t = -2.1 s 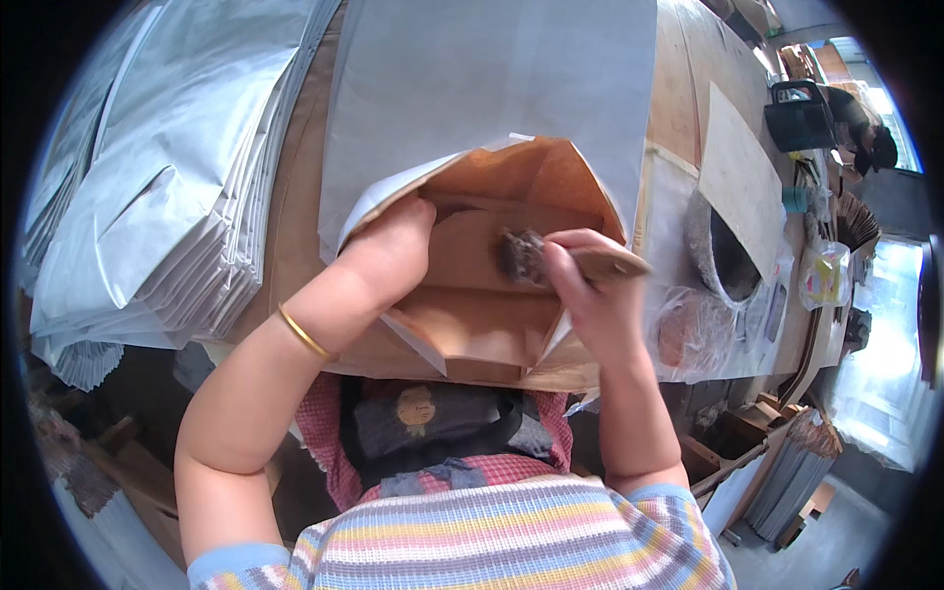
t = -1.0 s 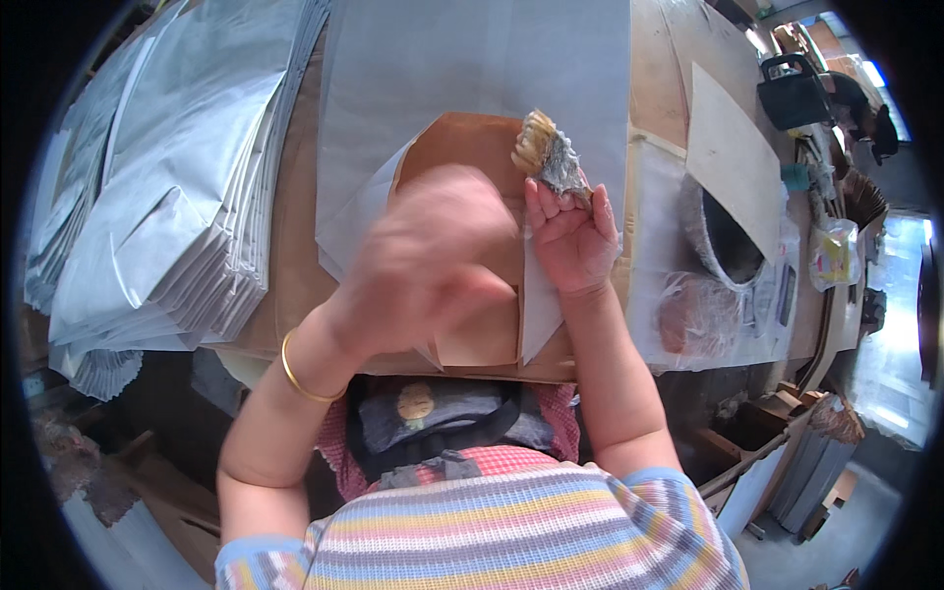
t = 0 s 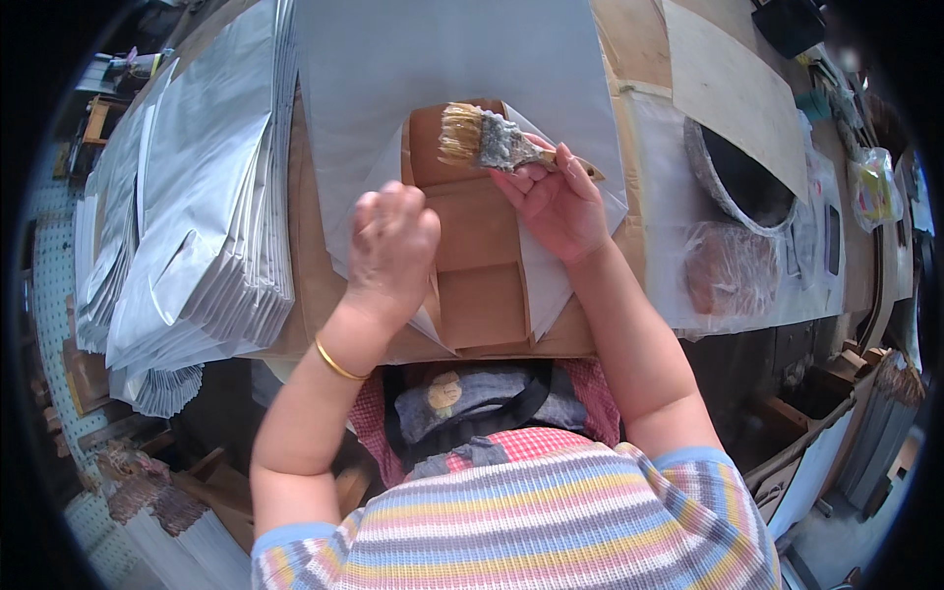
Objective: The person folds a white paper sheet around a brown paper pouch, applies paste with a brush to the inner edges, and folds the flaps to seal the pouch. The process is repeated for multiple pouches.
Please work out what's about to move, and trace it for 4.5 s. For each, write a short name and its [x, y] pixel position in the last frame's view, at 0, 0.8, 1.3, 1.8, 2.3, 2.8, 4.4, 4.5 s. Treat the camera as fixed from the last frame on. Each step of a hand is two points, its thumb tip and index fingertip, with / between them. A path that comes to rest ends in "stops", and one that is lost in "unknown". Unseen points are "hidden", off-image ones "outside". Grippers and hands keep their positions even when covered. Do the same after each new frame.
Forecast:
wooden-handled paste brush: [516, 147] [558, 205] [500, 263] [525, 219] [559, 224] [531, 131] [426, 311] [435, 323]
left hand: [411, 250]/[423, 221] [417, 289]/[420, 282] [430, 231]/[429, 229] [426, 219]/[414, 216] [417, 202]/[412, 198] [441, 209]/[443, 201] [422, 216]/[424, 186] [423, 216]/[423, 186]
right hand: [565, 147]/[523, 132] [616, 185]/[563, 176] [515, 317]/[504, 302] [513, 222]/[514, 215] [540, 216]/[544, 215] [587, 144]/[558, 125] [451, 332]/[423, 312] [459, 339]/[431, 320]

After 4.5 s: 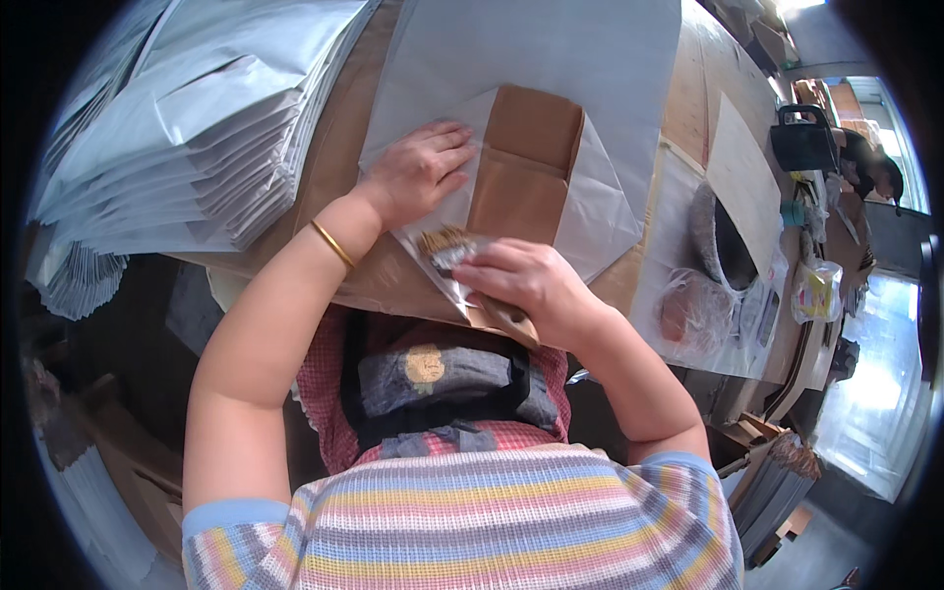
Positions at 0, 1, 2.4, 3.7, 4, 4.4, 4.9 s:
wooden-handled paste brush: [470, 276] [614, 156] [727, 303] [720, 300] stops
white paper pouch with brown lining: [524, 111] [519, 107] [513, 93] [512, 126] [514, 120] [511, 124] [515, 115]
left hand: [457, 171]/[468, 144] [448, 176]/[465, 149] [432, 174]/[428, 157] [418, 233]/[438, 226] [413, 241]/[414, 230] [445, 186]/[424, 184] [459, 198]/[448, 170]
right hand: [479, 301]/[459, 273] [608, 152]/[607, 151] [716, 310]/[726, 290] [593, 288]/[584, 250] [572, 270]/[580, 262] [558, 214]/[574, 221] [543, 218]/[560, 203]

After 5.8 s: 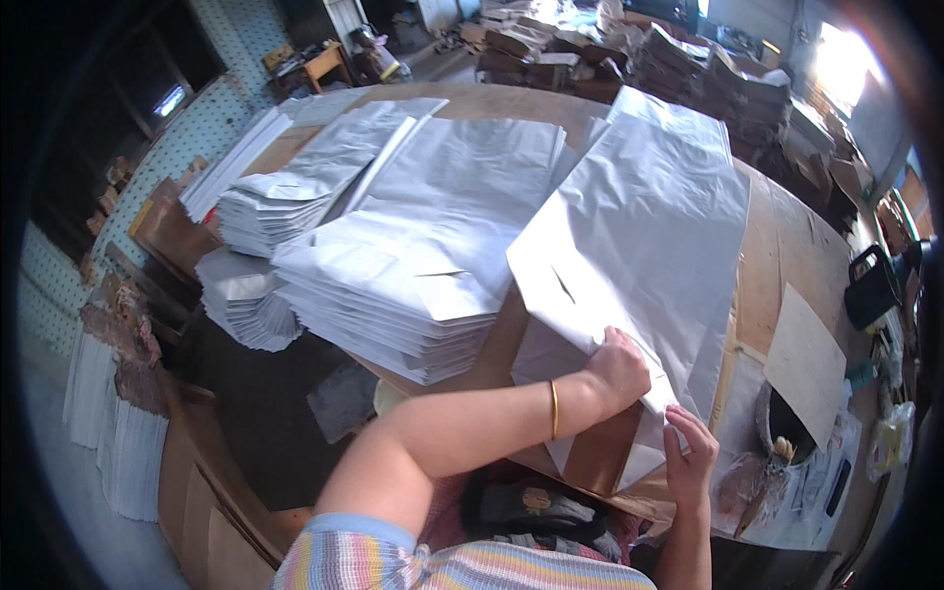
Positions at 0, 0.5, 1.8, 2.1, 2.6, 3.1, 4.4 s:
white paper pouch with brown lining: [634, 243] [414, 218] [473, 256] stops
white paper pouch with brown lining: [597, 420] [597, 420] [630, 331] [630, 335] [631, 340] [641, 345] [624, 352]
left hand: [618, 370]/[616, 354] [345, 285]/[369, 263] [563, 412]/[587, 372] [552, 421]/[554, 361] [578, 364]/[581, 331] [592, 357]/[587, 336] [595, 338]/[602, 338]
right hand: [667, 427]/[668, 414] [632, 428]/[631, 421] [638, 427]/[636, 381] [626, 443]/[658, 388] [662, 378]/[664, 363] [663, 375]/[669, 360] [654, 372]/[667, 354]

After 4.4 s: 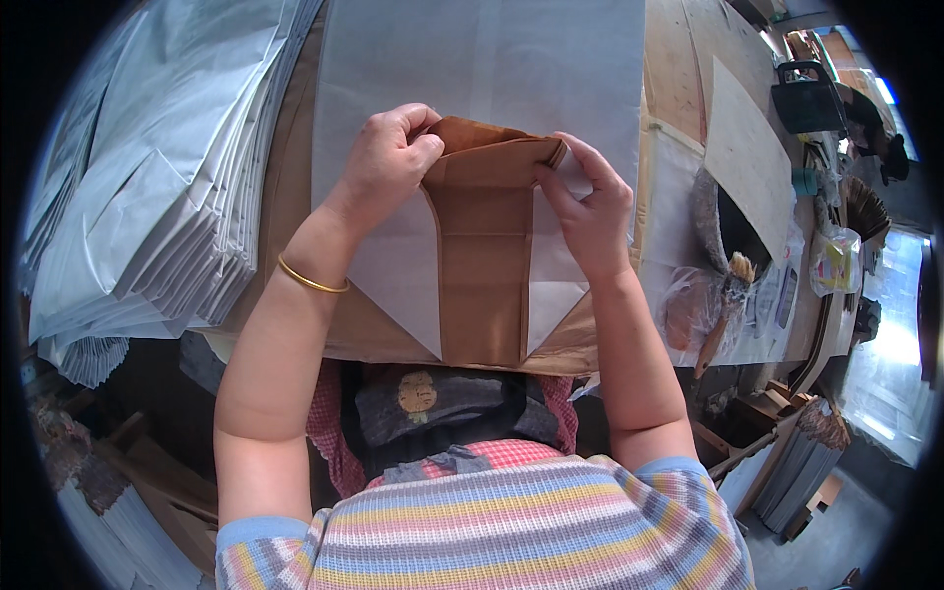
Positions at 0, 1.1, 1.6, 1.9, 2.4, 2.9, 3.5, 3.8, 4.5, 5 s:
wooden-handled paste brush: [730, 305] [730, 305] [730, 305] [730, 305] [730, 305] [730, 305] [730, 305] [728, 314] [763, 264] [705, 276]
white paper pouch with brown lining: [481, 150] [489, 136] [484, 141] [487, 143] [487, 137] [507, 142] [524, 124] [515, 113] [509, 102] [511, 129]
left hand: [429, 138]/[441, 136] [494, 154]/[486, 154] [474, 124]/[466, 114] [445, 266]/[445, 257] [386, 259]/[407, 228] [407, 244]/[433, 212] [425, 225]/[413, 215] [413, 273]/[413, 222] [370, 280]/[388, 244] [388, 282]/[386, 269]
right hand: [541, 170]/[556, 140] [524, 199]/[528, 198] [534, 267]/[527, 226] [551, 260]/[529, 230] [569, 283]/[561, 228] [572, 314]/[560, 289] [625, 269]/[620, 242] [719, 345]/[724, 322] [765, 260]/[762, 254] [733, 291]/[724, 269]

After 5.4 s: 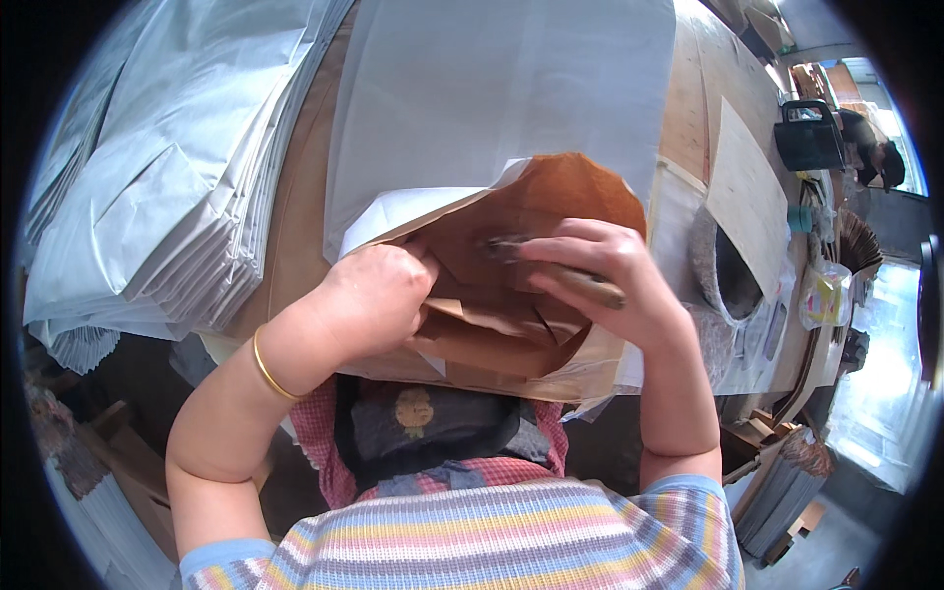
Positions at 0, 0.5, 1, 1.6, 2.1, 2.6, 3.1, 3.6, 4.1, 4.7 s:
wooden-handled paste brush: [546, 265] [562, 272] [609, 289] [576, 177] [562, 173] [560, 175] [558, 175] [550, 172] [549, 177] [628, 239]
left hand: [406, 300]/[404, 290] [430, 229]/[423, 221] [437, 227]/[419, 217] [473, 280]/[475, 272] [422, 365]/[429, 346] [400, 218]/[383, 160] [436, 222]/[403, 168] [434, 239]/[436, 197] [406, 329]/[409, 317] [430, 277]/[431, 272]
right hand: [546, 276]/[534, 250] [538, 257]/[534, 264] [600, 278]/[605, 286] [616, 201]/[588, 172] [607, 190]/[575, 168] [603, 189]/[574, 168] [603, 194]/[574, 170] [596, 189]/[562, 162] [594, 186]/[561, 162] [664, 279]/[628, 240]

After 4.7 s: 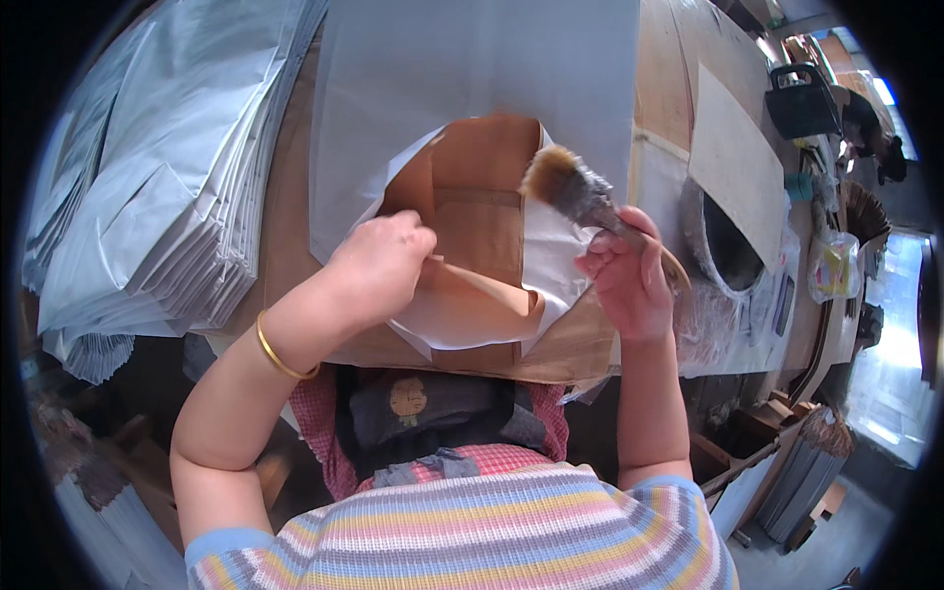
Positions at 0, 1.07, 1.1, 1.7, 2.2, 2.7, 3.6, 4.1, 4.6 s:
wooden-handled paste brush: [602, 211] [534, 246] [512, 245] [579, 218] [542, 167] [512, 238] [430, 317] [541, 378] [583, 182]
left hand: [412, 267]/[413, 262] [416, 202]/[410, 196] [416, 195]/[412, 188] [422, 204]/[427, 202] [393, 217]/[379, 168] [420, 247]/[422, 188] [417, 213]/[423, 191] [416, 214]/[427, 187] [414, 225]/[431, 196]
right hand: [643, 249]/[603, 212] [502, 241]/[504, 241] [487, 239]/[488, 240] [628, 224]/[609, 199] [589, 183]/[561, 160] [553, 237]/[526, 223] [448, 350]/[428, 329] [530, 392]/[527, 371] [577, 174]/[576, 170]

